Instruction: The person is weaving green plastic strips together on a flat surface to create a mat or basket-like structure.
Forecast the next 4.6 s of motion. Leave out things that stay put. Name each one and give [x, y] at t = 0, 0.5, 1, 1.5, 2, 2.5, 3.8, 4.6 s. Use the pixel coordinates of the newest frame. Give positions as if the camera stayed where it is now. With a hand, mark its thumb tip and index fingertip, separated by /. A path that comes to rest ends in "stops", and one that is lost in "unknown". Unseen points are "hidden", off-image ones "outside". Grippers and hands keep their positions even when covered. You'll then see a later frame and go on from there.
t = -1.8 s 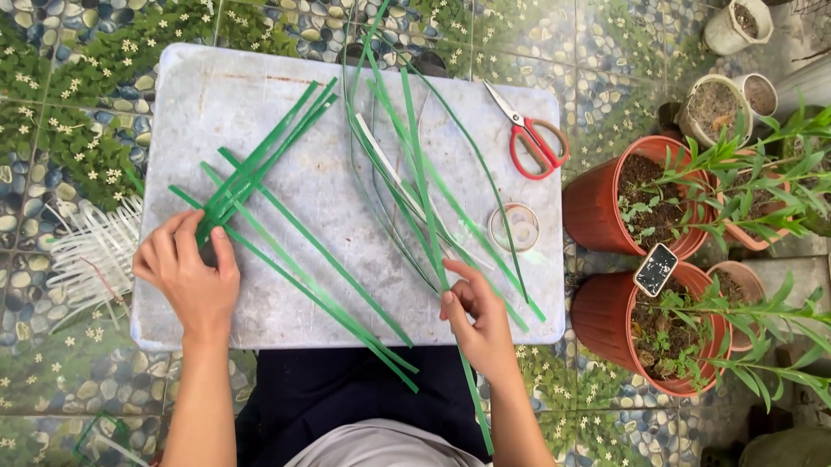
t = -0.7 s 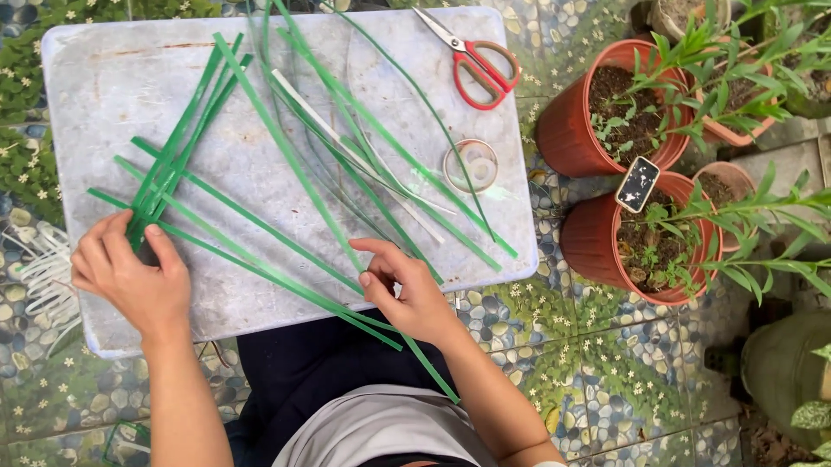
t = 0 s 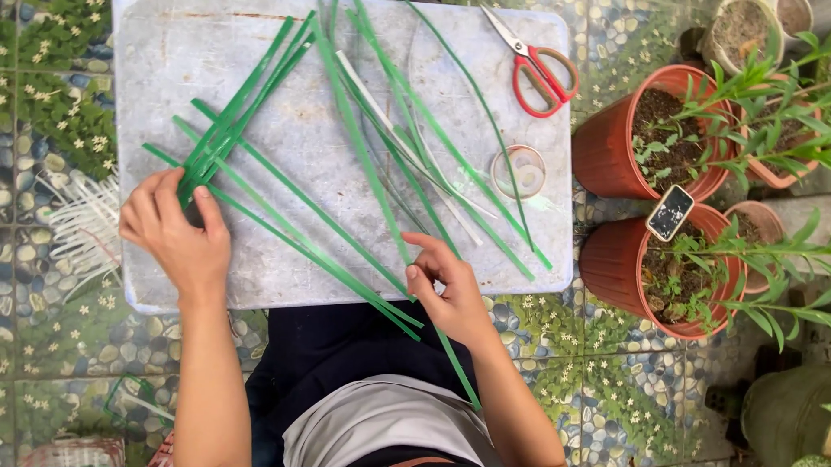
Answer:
long green plastic strip: [388, 218] [370, 216] [386, 221] [395, 232] [367, 220] [396, 221] [382, 211] [393, 225]
right hand: [412, 268]/[405, 239] [398, 265]/[385, 233] [412, 270]/[400, 237] [416, 272]/[403, 238] [405, 281]/[389, 246] [424, 280]/[413, 245] [406, 261]/[396, 225] [424, 281]/[412, 245]

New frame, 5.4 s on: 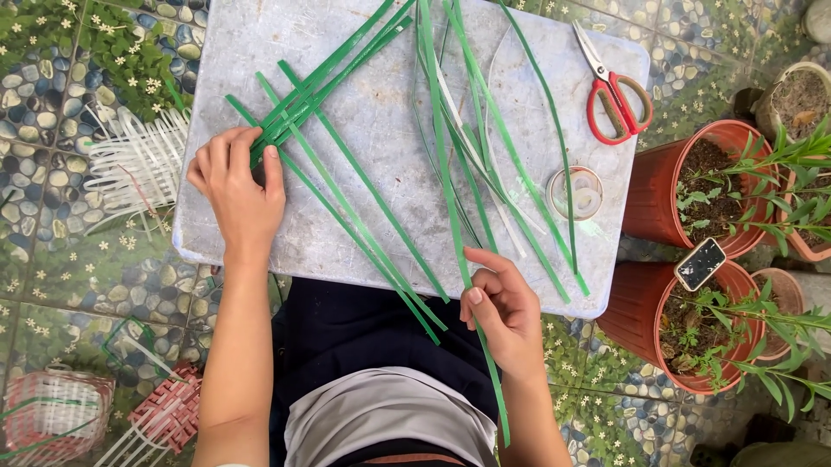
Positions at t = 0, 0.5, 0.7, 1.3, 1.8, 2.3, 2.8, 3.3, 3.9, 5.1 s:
long green plastic strip: [454, 227] [447, 219] [451, 221] [452, 208] [439, 196] [438, 197] [445, 206] [447, 205] [448, 206] [454, 217]
right hand: [474, 291]/[468, 253] [469, 282]/[462, 244] [470, 279]/[465, 242] [471, 270]/[465, 232] [455, 259]/[451, 219] [453, 258]/[449, 220] [459, 268]/[456, 229] [459, 267]/[457, 229] [459, 265]/[458, 230] [466, 284]/[463, 245]

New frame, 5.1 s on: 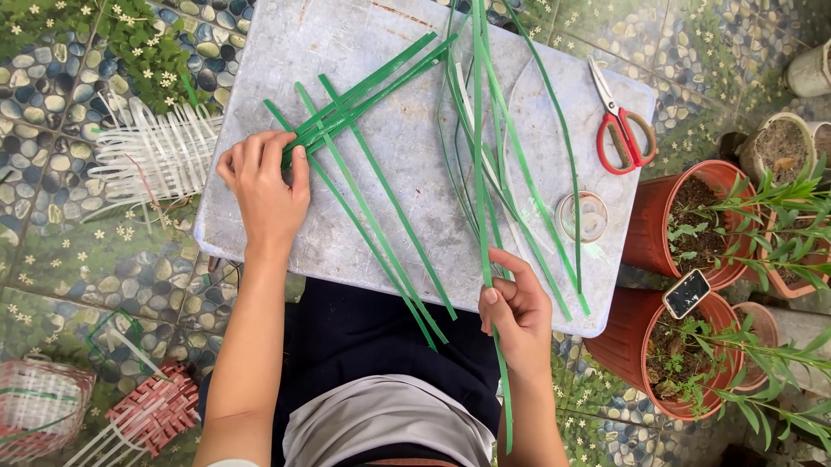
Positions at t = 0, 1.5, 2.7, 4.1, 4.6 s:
long green plastic strip: [482, 227] [493, 244] [495, 230] [479, 245] [480, 249]

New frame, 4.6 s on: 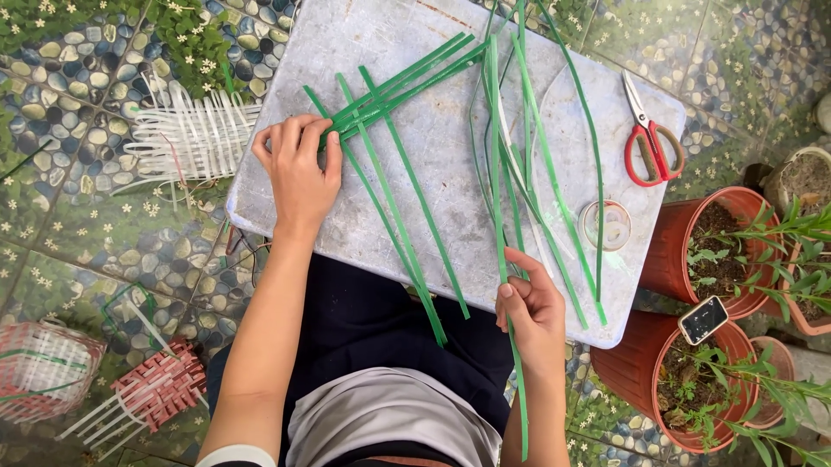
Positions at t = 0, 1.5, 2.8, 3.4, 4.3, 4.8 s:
long green plastic strip: [501, 246] [490, 257] [497, 258] [482, 254] [493, 236] [489, 256]
left hand: [333, 131]/[332, 128] [334, 131]/[332, 130] [330, 129]/[328, 127] [331, 129]/[331, 125] [332, 127]/[331, 122] [388, 111]/[381, 86]
right hand: [505, 287]/[506, 251] [495, 297]/[494, 262] [501, 296]/[501, 261] [486, 286]/[486, 256] [497, 252]/[495, 223] [484, 276]/[491, 244]

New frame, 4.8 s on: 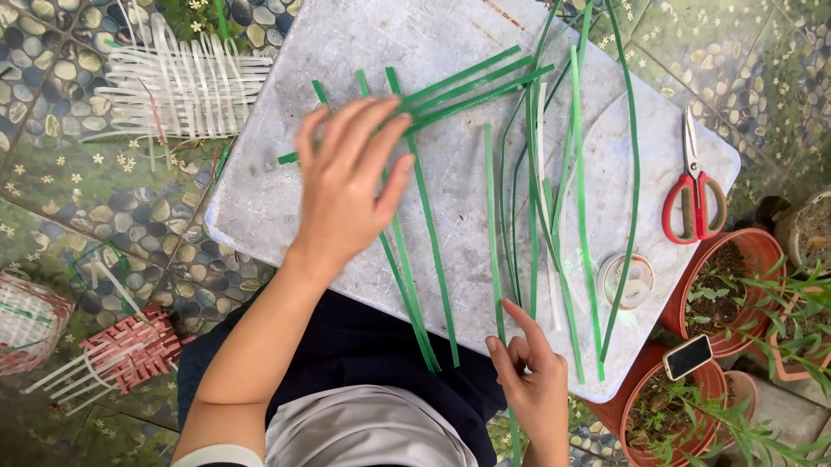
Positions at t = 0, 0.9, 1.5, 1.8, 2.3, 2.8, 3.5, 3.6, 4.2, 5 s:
long green plastic strip: [500, 318] [497, 297] [498, 290] [473, 273] [519, 240] [517, 269] [562, 262] [567, 263] [530, 270] [514, 250]
left hand: [414, 152]/[409, 117] [403, 161]/[422, 138] [406, 160]/[420, 139] [408, 167]/[420, 141] [419, 162]/[424, 137] [419, 162]/[434, 123] stops
right hand: [492, 342]/[505, 303] [507, 343]/[506, 295] [496, 313]/[500, 264] [465, 281]/[455, 244] [529, 251]/[520, 261] [505, 252]/[502, 199] [551, 230]/[532, 186] [557, 226]/[537, 187] [521, 227]/[533, 176] [517, 225]/[521, 177]

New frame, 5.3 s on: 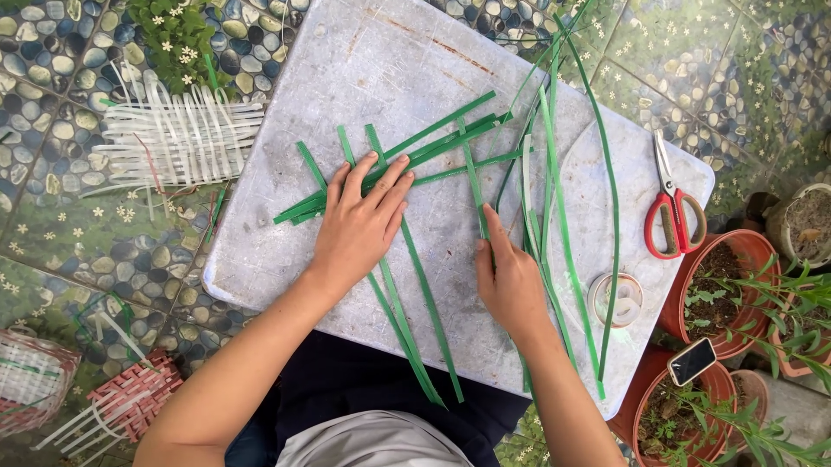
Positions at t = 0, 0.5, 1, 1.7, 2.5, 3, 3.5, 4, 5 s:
long green plastic strip: [499, 279] [458, 268] [450, 277] [441, 298] [416, 300] [429, 300] [436, 285] [434, 275] [428, 285]
left hand: [403, 200]/[412, 175] [404, 202]/[410, 176] [414, 208]/[418, 174] [425, 219]/[414, 184] [393, 210]/[401, 186] [389, 212]/[398, 186] [386, 210]/[402, 181] [392, 209]/[397, 186] [342, 207]/[351, 167]
right hand: [489, 246]/[485, 208] [441, 243]/[429, 204] [431, 249]/[422, 208] [429, 283]/[447, 236] [406, 254]/[399, 217] [414, 250]/[405, 216] [416, 240]/[403, 211] [418, 238]/[406, 213] [387, 251]/[396, 219]

